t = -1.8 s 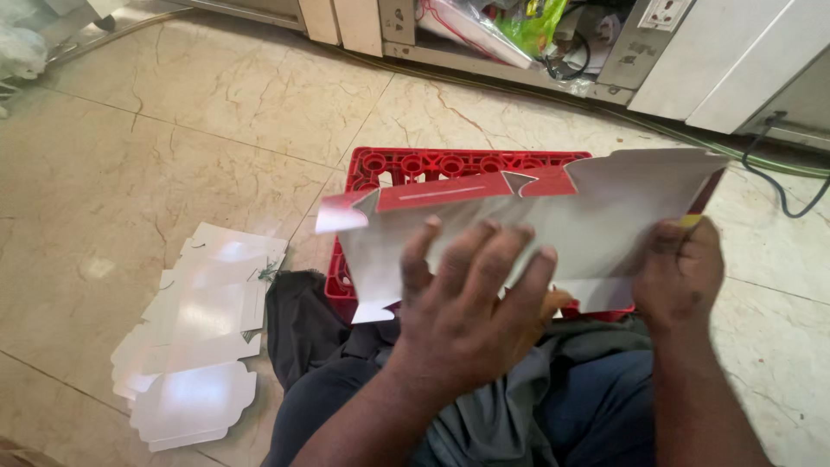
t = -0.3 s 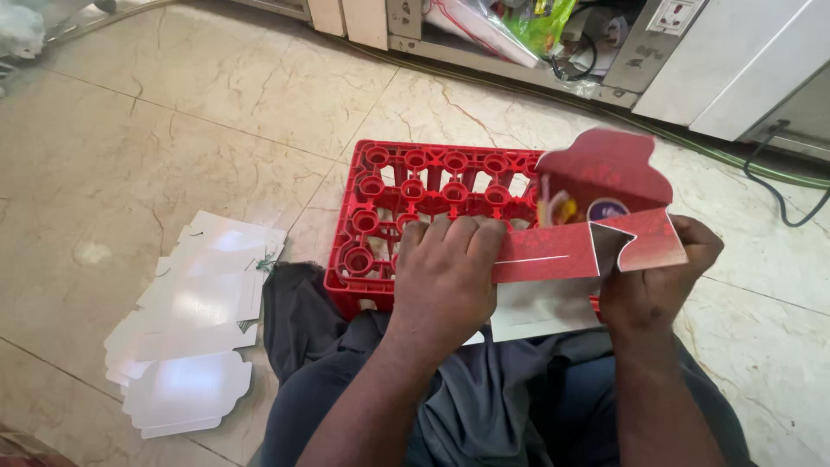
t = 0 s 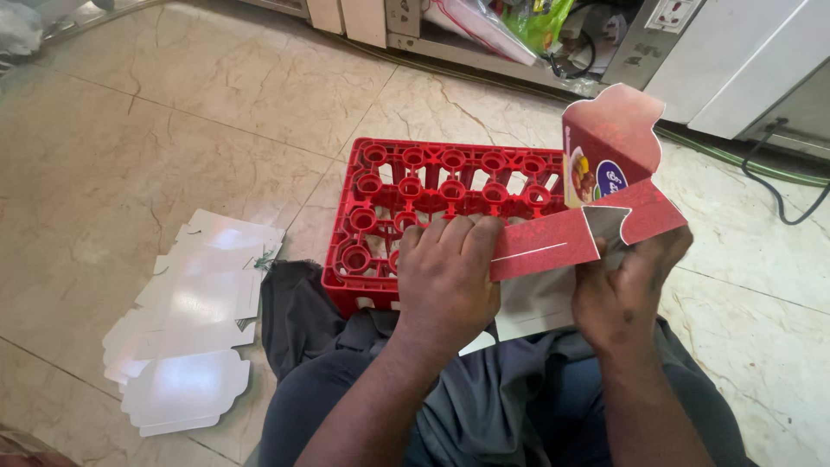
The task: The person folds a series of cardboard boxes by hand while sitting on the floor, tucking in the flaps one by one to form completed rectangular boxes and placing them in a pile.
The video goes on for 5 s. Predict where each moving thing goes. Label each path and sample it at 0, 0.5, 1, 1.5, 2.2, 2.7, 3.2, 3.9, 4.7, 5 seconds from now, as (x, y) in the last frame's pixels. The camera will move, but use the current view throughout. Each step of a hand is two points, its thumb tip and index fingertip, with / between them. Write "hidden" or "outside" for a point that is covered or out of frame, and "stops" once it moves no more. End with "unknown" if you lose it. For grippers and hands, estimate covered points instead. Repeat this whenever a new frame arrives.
red and yellow printed cardboard box: (564, 233) (591, 242) (571, 271) (591, 236) (510, 212) (590, 166) (494, 184) (513, 199) (490, 183) (463, 183)
left hand: (486, 260)/(491, 226) (529, 322)/(528, 245) (572, 326)/(573, 245) (514, 260)/(522, 236) (507, 260)/(510, 247) (516, 255)/(495, 239) (487, 283)/(471, 255) (528, 330)/(505, 271) (477, 238)/(453, 222) (467, 229)/(434, 187)
right hand: (578, 235)/(625, 197) (581, 235)/(605, 205) (575, 257)/(595, 247) (663, 212)/(657, 205) (536, 279)/(530, 260) (653, 223)/(643, 214) (547, 241)/(534, 208) (546, 280)/(542, 246) (581, 237)/(598, 210) (522, 245)/(542, 203)

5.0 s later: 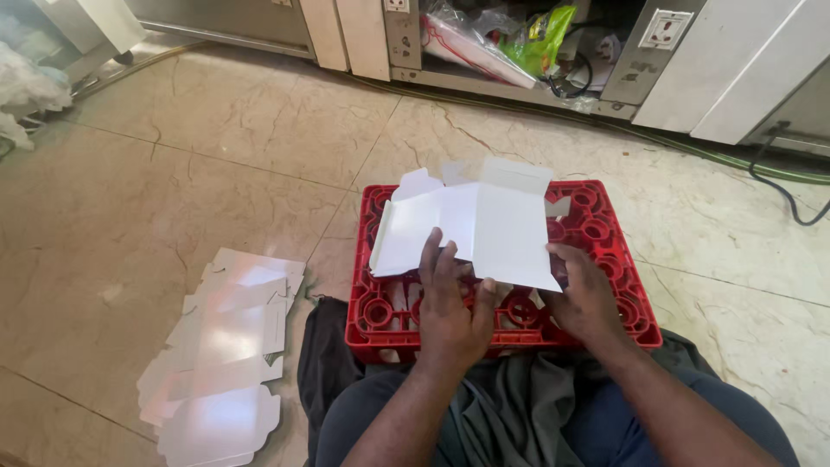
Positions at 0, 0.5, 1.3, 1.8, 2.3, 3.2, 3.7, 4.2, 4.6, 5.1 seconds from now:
red and yellow printed cardboard box: (477, 231) (479, 241) (470, 239) (472, 244) (474, 243) (473, 243) (484, 241) (485, 242) (492, 243) (499, 281)
left hand: (484, 280)/(450, 242) (449, 279)/(448, 266) (453, 271)/(442, 253) (460, 269)/(447, 252) (464, 272)/(454, 258) (474, 278)/(465, 256) (481, 296)/(485, 274) (488, 301)/(492, 292) (496, 308)/(498, 299) (553, 405)/(535, 334)
right hand: (539, 284)/(555, 244) (563, 284)/(547, 263) (515, 282)/(528, 259) (519, 282)/(535, 270) (519, 285)/(523, 274) (518, 283)/(519, 277) (516, 292)/(515, 283) (524, 296)/(521, 287) (525, 295)/(525, 292) (536, 265)/(553, 222)

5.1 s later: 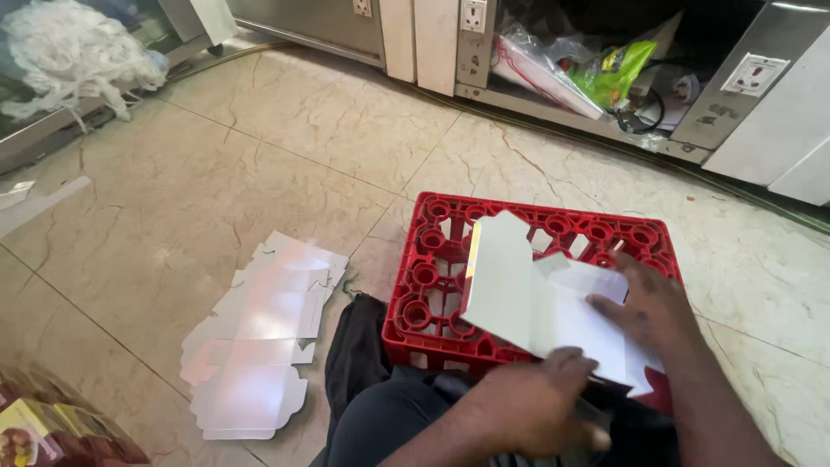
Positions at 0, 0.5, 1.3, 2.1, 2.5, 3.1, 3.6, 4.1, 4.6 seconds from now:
red and yellow printed cardboard box: (551, 305) (535, 343) (547, 359) (549, 366) (578, 231) (619, 237) (629, 253) (615, 257) (634, 255)
left hand: (602, 442)/(589, 365) (537, 322)/(539, 268) (552, 294)/(547, 291) (571, 323)/(579, 298) (641, 362)/(614, 300) (577, 336)/(601, 288) (572, 346)/(574, 279) (560, 311)/(563, 287) (558, 314)/(560, 289)
right hand: (590, 295)/(613, 254) (583, 308)/(584, 295) (596, 321)/(586, 301) (597, 320)/(589, 305) (641, 295)/(631, 282) (612, 306)/(623, 270) (626, 300)/(617, 283) (608, 295)/(611, 278) (601, 302)/(603, 283)

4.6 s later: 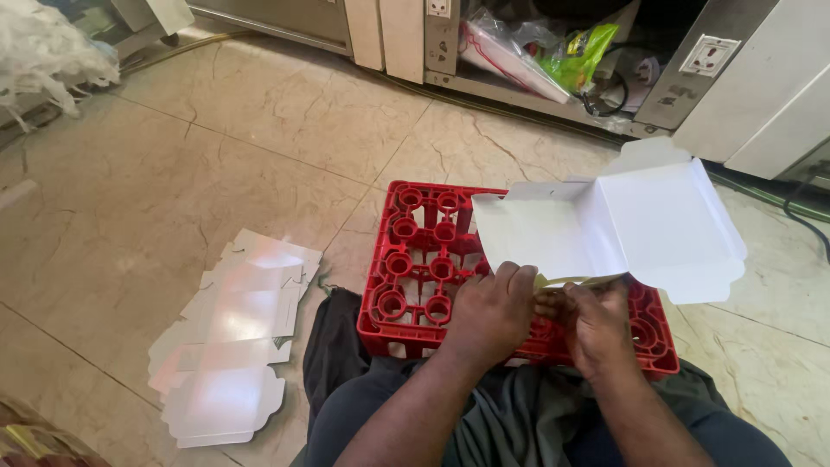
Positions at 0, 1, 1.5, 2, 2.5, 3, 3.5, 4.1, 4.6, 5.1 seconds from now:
red and yellow printed cardboard box: (599, 233) (603, 223) (592, 224) (596, 216) (587, 223) (540, 236) (506, 216) (506, 223) (512, 218) (511, 236)
left hand: (527, 294)/(528, 270) (529, 289)/(527, 269) (533, 294)/(531, 279) (537, 303)/(537, 286) (464, 232)/(457, 231) (514, 280)/(473, 237) (498, 262)/(460, 228) (499, 262)/(464, 235) (514, 279)/(468, 238) (523, 273)/(482, 249)
right hand: (569, 281)/(571, 262) (563, 287)/(565, 270) (560, 289)/(592, 261) (557, 294)/(591, 259) (606, 291)/(617, 232) (637, 258)/(629, 236) (525, 304)/(543, 289) (528, 301)/(543, 291) (535, 298)/(549, 291) (527, 306)/(549, 284)

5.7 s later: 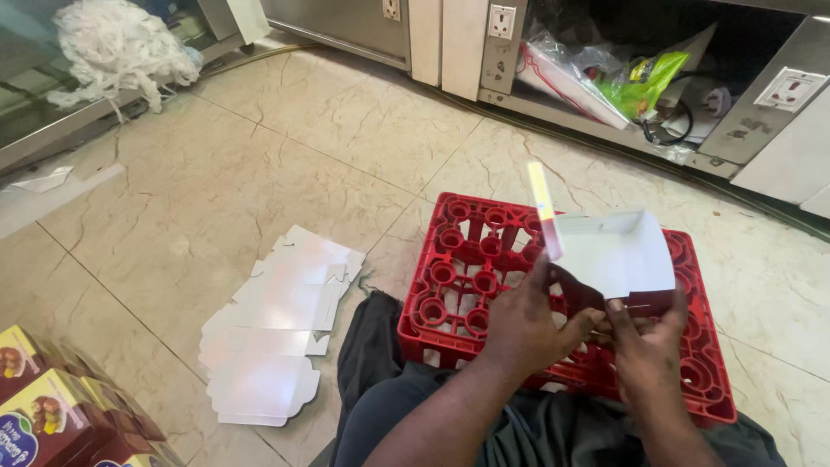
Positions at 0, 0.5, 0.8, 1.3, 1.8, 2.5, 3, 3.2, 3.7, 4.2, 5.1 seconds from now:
red and yellow printed cardboard box: (599, 257) (600, 263) (603, 259) (599, 251) (616, 269) (576, 300) (582, 307) (585, 304) (573, 301) (568, 299) (588, 288)
left hand: (596, 320)/(549, 253) (602, 327)/(570, 263) (584, 306)/(558, 260) (591, 317)/(569, 270) (613, 342)/(616, 287) (563, 291)/(534, 245) (572, 315)/(547, 249) (580, 306)/(539, 250) (547, 275)/(538, 266) (524, 269)/(528, 291) (587, 330)/(600, 295)
right hand: (615, 303)/(666, 280) (606, 321)/(677, 276) (601, 322)/(666, 270) (584, 331)/(632, 275) (644, 318)/(644, 279) (576, 352)/(613, 285) (572, 356)/(607, 283) (575, 357)/(604, 286) (574, 351)/(615, 292) (560, 352)/(599, 299) (616, 312)/(645, 287)

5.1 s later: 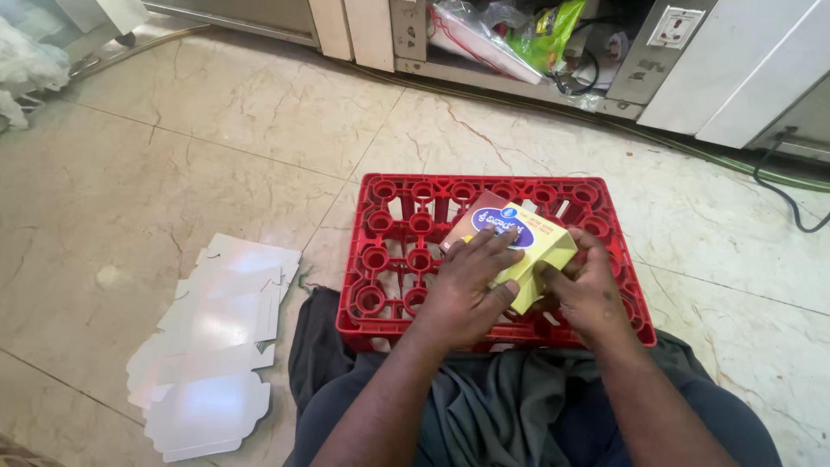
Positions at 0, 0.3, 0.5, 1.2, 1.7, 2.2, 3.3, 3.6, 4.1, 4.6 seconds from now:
red and yellow printed cardboard box: (511, 246) (512, 246) (514, 245) (517, 245) (501, 229) (493, 229) (430, 213) (81, 385) outside outside
left hand: (513, 289)/(520, 253) (512, 309)/(526, 268) (516, 310)/(536, 270) (489, 253)/(481, 232) (470, 243)/(456, 238) (475, 261)/(453, 242) (435, 275)/(382, 201) (155, 388)/(30, 433) outside outside
right hand: (541, 264)/(564, 235) (540, 275)/(560, 233) (538, 272)/(557, 239) (558, 266)/(561, 232) (533, 269)/(531, 237) (521, 272)/(525, 242) (539, 302)/(553, 254) (522, 279)/(534, 253) (494, 295)/(484, 272) (500, 301)/(498, 275)

